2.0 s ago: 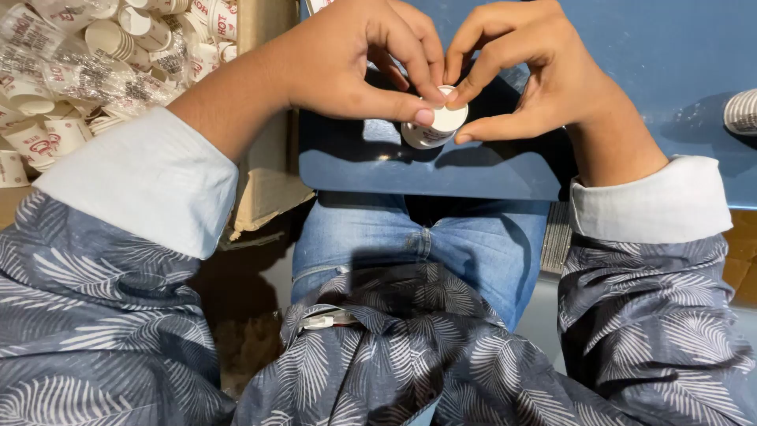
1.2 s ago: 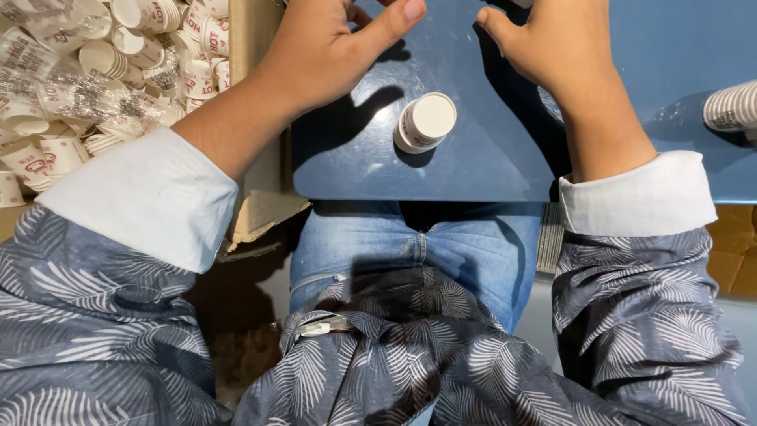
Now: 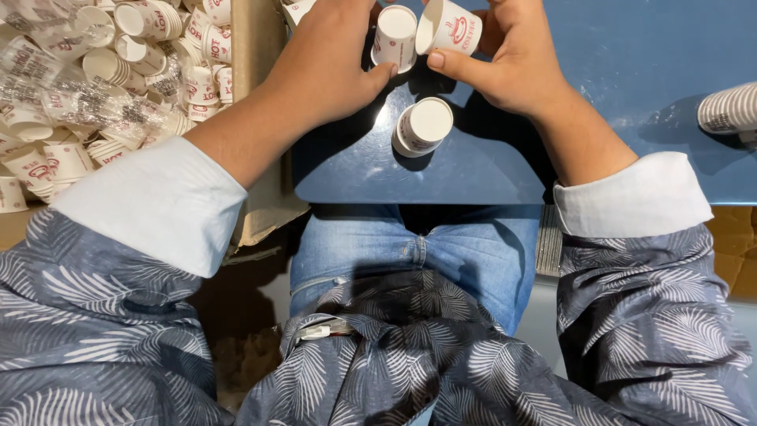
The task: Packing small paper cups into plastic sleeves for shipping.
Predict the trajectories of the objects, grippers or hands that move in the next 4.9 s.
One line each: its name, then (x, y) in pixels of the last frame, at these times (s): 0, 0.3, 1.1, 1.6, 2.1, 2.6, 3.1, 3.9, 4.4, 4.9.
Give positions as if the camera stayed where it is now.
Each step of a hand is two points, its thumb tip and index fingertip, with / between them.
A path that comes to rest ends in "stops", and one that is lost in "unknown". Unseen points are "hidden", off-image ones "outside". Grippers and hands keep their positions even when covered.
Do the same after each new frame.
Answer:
small white paper cup with red print: (450, 28) (449, 28) (469, 30) (464, 53) (466, 71) (446, 111) (434, 119) stops
small white paper cup with red print: (395, 38) (390, 32) (390, 35) hidden hidden hidden hidden hidden (390, 45) (432, 37)
left hand: (391, 64)/(382, 8) (381, 51)/(379, 6) (437, 71)/(432, 15) (410, 70)/(444, 32) (431, 98)/(455, 35) (420, 134)/(443, 99) (410, 130)/(422, 107) unknown
right hand: (434, 62)/(447, 1) (436, 59)/outside (460, 73)/outside (478, 91)/(492, 8) (475, 127)/(506, 19) (456, 135)/(470, 71) (449, 137)/(456, 95) (433, 55)/(431, 5) (428, 69)/(414, 32) (453, 52)/(467, 7)

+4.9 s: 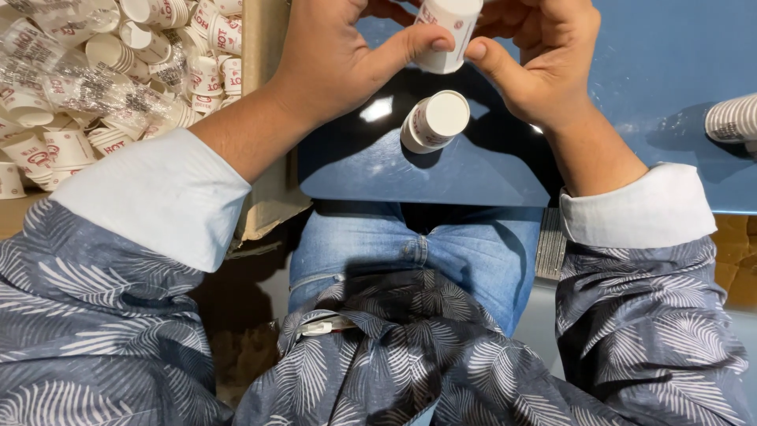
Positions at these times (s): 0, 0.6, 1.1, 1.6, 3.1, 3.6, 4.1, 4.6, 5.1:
small white paper cup with red print: (447, 32) (474, 39) (469, 93) (465, 103) (444, 111) stops
small white paper cup with red print: hidden hidden hidden hidden hidden (416, 19) (440, 19) (471, 20) (465, 39)
left hand: (436, 42)/(431, 14) (445, 55)/(445, 21) (434, 104)/(453, 75) (429, 108)/(447, 89) unknown
right hand: (468, 49)/(484, 3) (494, 70)/outside (472, 124)/(502, 63) (469, 130)/(495, 76) (455, 46)/(443, 26) (447, 59)/(447, 11) (475, 38)/outside (506, 29)/outside (486, 79)/outside

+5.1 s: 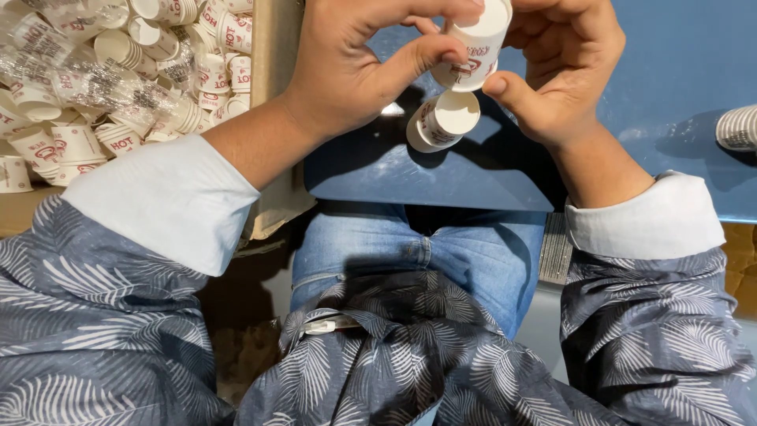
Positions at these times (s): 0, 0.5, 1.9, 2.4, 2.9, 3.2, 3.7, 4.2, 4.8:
small white paper cup with red print: (472, 45) (473, 42) (458, 117) (457, 110) stops
small white paper cup with red print: hidden hidden (358, 11) (374, 12) (385, 12) (394, 30) (435, 4) (468, 22) (499, 41)
left hand: (460, 50)/(463, 18) (457, 81)/(460, 23) (451, 109)/(444, 105) (453, 105)/(443, 98) (395, 47)/(380, 17) (385, 36)/outside unknown
right hand: (492, 84)/(525, 3) (511, 77)/(557, 25) (453, 142)/(478, 98) (457, 138)/(475, 93) (466, 41)/(442, 21) (461, 48)/(428, 27) (501, 28)/outside (495, 72)/(501, 17) (533, 53)/outside

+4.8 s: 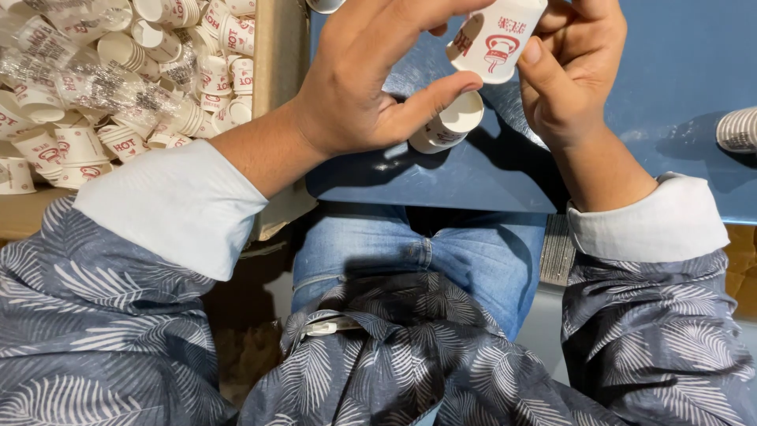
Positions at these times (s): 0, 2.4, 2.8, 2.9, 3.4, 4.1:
small white paper cup with red print: (497, 38) (455, 109) stops
small white paper cup with red print: (325, 4) hidden (400, 39) (402, 39) (401, 43) (489, 31)
left hand: (457, 80)/(466, 7) (383, 41)/outside (390, 36)/(382, 3) (395, 37)/(395, 5) (409, 53)/(410, 7) (452, 47)/(448, 16)
right hand: (531, 50)/outside (478, 33)/(449, 12) (458, 47)/(436, 24) (450, 55)/(430, 29) (447, 67)/(419, 37) (519, 57)/(525, 15)

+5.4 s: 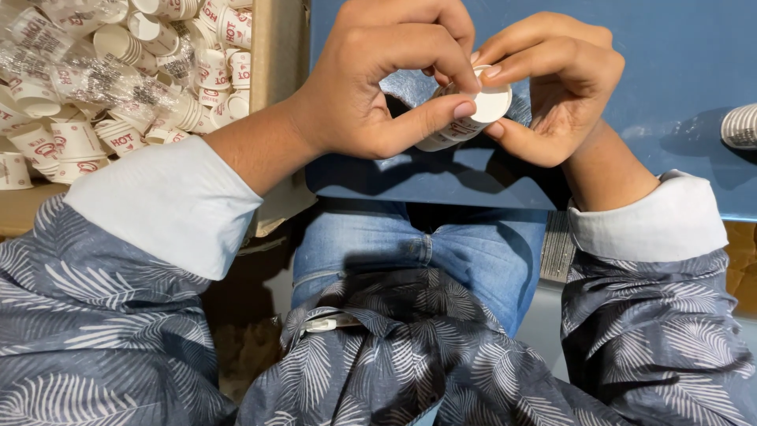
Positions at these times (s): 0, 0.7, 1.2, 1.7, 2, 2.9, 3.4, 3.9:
small white paper cup with red print: (479, 101) (460, 109) (461, 109) (461, 109) (461, 109) (461, 109) (461, 109) hidden
small white paper cup with red print: hidden hidden hidden outside (491, 4) (506, 8) (523, 25) (488, 107)
left hand: (463, 104)/(454, 95) (454, 102)/(448, 80) (417, 3)/outside (455, 28)/outside (459, 4)/outside unknown
right hand: (481, 118)/(492, 73) (500, 99)/(484, 59) (470, 14)/outside (504, 7)/outside outside (527, 17)/outside (542, 51)/outside (489, 128)/(510, 66)

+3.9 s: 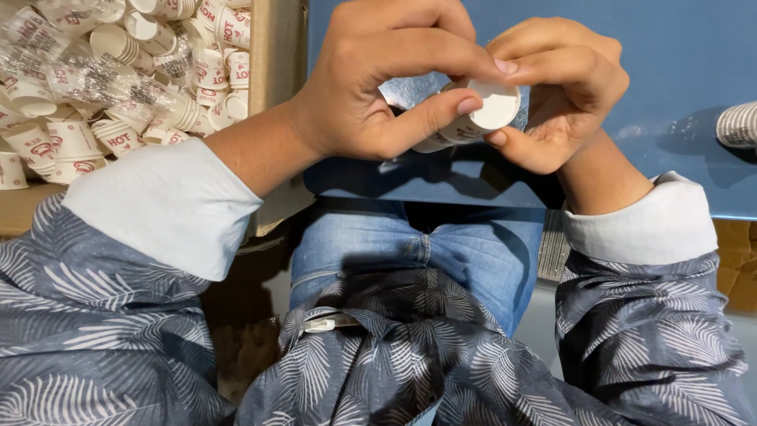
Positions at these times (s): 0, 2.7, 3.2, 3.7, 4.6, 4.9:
small white paper cup with red print: (485, 109) (458, 110) (458, 110) (458, 110) hidden hidden
small white paper cup with red print: hidden hidden (488, 1) (495, 45) (471, 113) (467, 106)
right hand: (487, 129)/(506, 68) outside (526, 24)/outside (536, 58)/outside (485, 131)/(502, 90) (483, 103)/(491, 89)

